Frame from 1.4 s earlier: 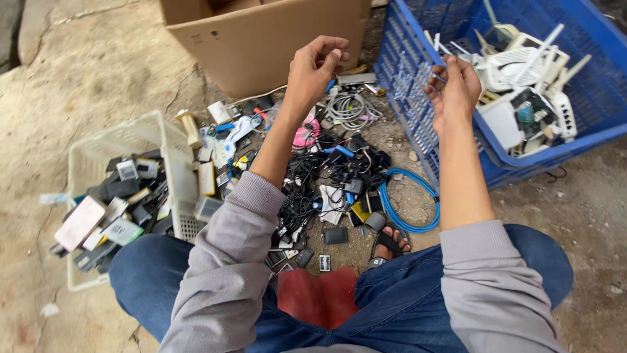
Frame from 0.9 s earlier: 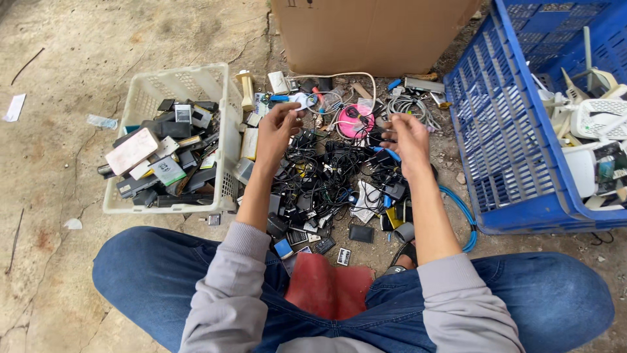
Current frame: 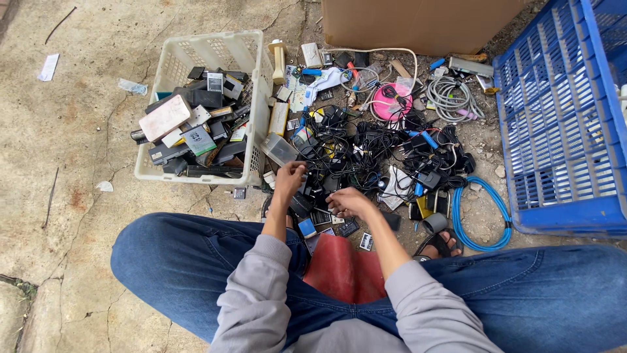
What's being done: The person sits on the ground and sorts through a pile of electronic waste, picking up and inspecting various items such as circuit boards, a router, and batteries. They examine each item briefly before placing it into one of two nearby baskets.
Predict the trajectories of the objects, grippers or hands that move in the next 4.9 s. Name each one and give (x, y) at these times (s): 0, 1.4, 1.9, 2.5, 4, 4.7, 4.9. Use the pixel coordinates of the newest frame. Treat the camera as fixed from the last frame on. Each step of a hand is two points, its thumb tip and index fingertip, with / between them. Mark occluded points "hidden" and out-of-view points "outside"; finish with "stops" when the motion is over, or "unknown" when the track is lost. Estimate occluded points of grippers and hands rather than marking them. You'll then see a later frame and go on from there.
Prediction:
flat black battery: hidden (358, 170) (358, 153) (363, 138) (393, 128) (399, 131) (399, 132)
left hand: (303, 165)/(306, 163) (336, 174)/(336, 173) (336, 156)/(334, 137) (338, 149)/(334, 123) (354, 139)/(358, 122) (356, 144)/(361, 127) (356, 146)/(362, 128)
right hand: (331, 195)/(326, 201) (384, 171)/(382, 166) (385, 162)/(381, 155) (392, 153)/(389, 144) (426, 155)/(421, 140) (438, 158)/(433, 141) (438, 160)/(433, 143)

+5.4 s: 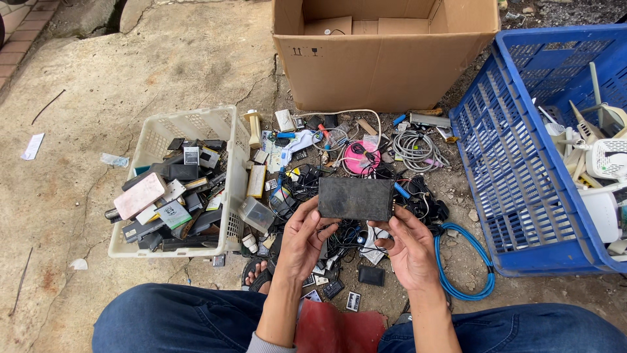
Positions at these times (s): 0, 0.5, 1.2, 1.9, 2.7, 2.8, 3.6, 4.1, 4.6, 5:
flat black battery: (356, 199) (359, 198) (369, 195) (400, 208) (369, 180) (369, 185) (365, 188) (365, 188) (360, 188) (282, 187)
left hand: (317, 215)/(322, 197) (322, 214)/(326, 197) (330, 204)/(329, 187) (369, 196)/(383, 189) (341, 194)/(337, 190) (345, 204)/(339, 197) (340, 209)/(336, 203) (340, 209)/(336, 203) (334, 209)/(330, 204) (258, 211)/(254, 205)
right hand: (394, 222)/(388, 205) (398, 223)/(391, 206) (404, 224)/(399, 206) (413, 207)/(419, 189) (400, 209)/(397, 201) (405, 208)/(402, 203) (401, 211)/(400, 206) (401, 211)/(400, 206) (395, 209)/(394, 204) (310, 198)/(309, 193)

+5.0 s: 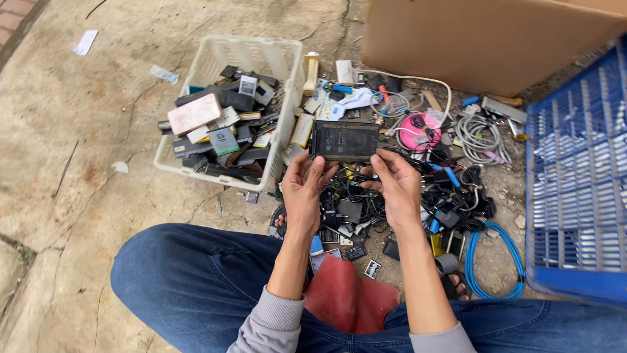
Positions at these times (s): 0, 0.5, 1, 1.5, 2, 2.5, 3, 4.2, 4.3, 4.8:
flat black battery: (345, 140) (240, 152) (253, 158) (253, 158) (253, 158) (253, 158) (253, 158) hidden hidden hidden
yellow battery with grey label: hidden hidden hidden hidden hidden (427, 244) (428, 242) (454, 141) (476, 126) (500, 148)
left hand: (321, 158)/(318, 150) (224, 171)/(220, 169) (230, 171)/(222, 167) (313, 156)/(315, 150) (412, 219)/(414, 217) (391, 237)/(385, 236) (425, 244)/(418, 241) (440, 149)/(440, 129) (456, 140)/(455, 113) (464, 171)/(469, 144)
right hand: (376, 158)/(374, 153) (259, 152)/(260, 148) (272, 142)/(270, 144) (349, 168)/(345, 169) (444, 221)/(440, 222) (415, 250)/(412, 251) (433, 256)/(435, 256) (477, 165)/(471, 161) (508, 154)/(501, 148) (536, 186)/(535, 170)

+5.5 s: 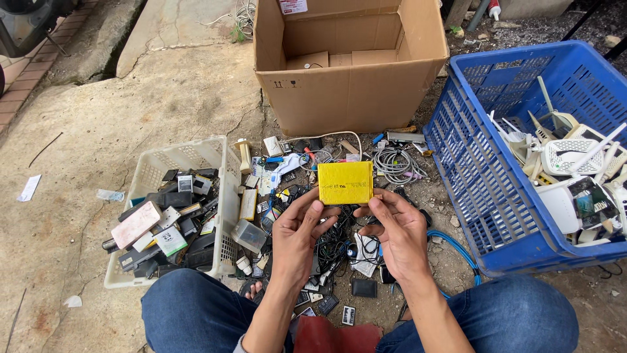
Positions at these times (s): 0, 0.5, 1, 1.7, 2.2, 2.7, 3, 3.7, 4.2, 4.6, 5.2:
left hand: (320, 204)/(321, 187) (320, 205)/(320, 188) (320, 205)/(321, 189) (318, 208)/(318, 190) (320, 209)/(321, 192) (320, 210)/(320, 192) (320, 208)/(322, 194) (327, 217)/(319, 186) (320, 216)/(310, 186) stops

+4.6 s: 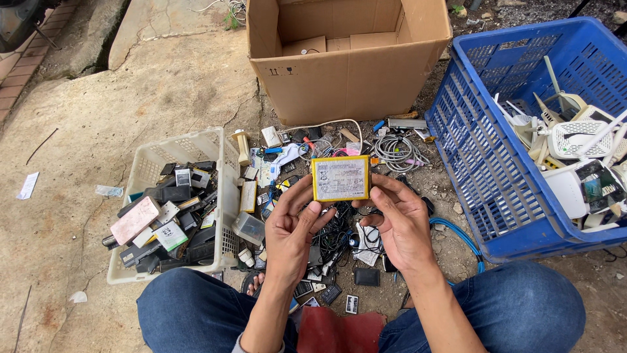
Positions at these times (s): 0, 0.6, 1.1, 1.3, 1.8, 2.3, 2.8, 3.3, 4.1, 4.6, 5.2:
yellow battery with grey label: (341, 178) (340, 179) (341, 179) (341, 179) (341, 179) (340, 179) (332, 180) (229, 196) (204, 221) stops
left hand: (318, 205)/(308, 176) (317, 204)/(308, 176) (317, 204)/(308, 176) (318, 205)/(309, 177) (318, 205)/(309, 177) (317, 204)/(308, 177) (308, 205)/(300, 178) (206, 220)/(199, 209) (174, 236)/(160, 232) (197, 235)/(184, 230) (310, 200)/(307, 190)
right hand: (375, 191)/(371, 175) (375, 192)/(370, 176) (375, 193)/(371, 177) (375, 192)/(371, 177) (375, 192)/(371, 176) (373, 193)/(370, 177) (364, 191)/(361, 176) (246, 200)/(246, 191) (218, 215)/(216, 211) (230, 216)/(227, 214) (331, 197)/(328, 194)

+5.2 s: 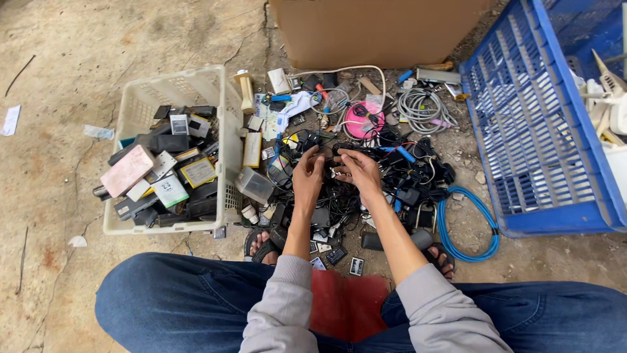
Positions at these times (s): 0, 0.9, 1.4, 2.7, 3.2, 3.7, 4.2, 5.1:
silver pouch battery with yellow edges: hidden hidden hidden hidden (344, 169) (367, 146) (403, 69) (414, 106)
left hand: (320, 158)/(317, 146) (361, 209)/(360, 209) (331, 236)/(323, 241) (337, 176)/(334, 177) (336, 164)/(330, 163) (359, 148)/(359, 136) (389, 97)/(385, 76) (380, 146)/(383, 117)
right hand: (343, 156)/(339, 151) (378, 205)/(374, 202) (369, 209)/(368, 215) (363, 175)/(366, 177) (378, 174)/(381, 167) (389, 142)/(384, 138) (431, 95)/(424, 82) (450, 143)/(446, 128)

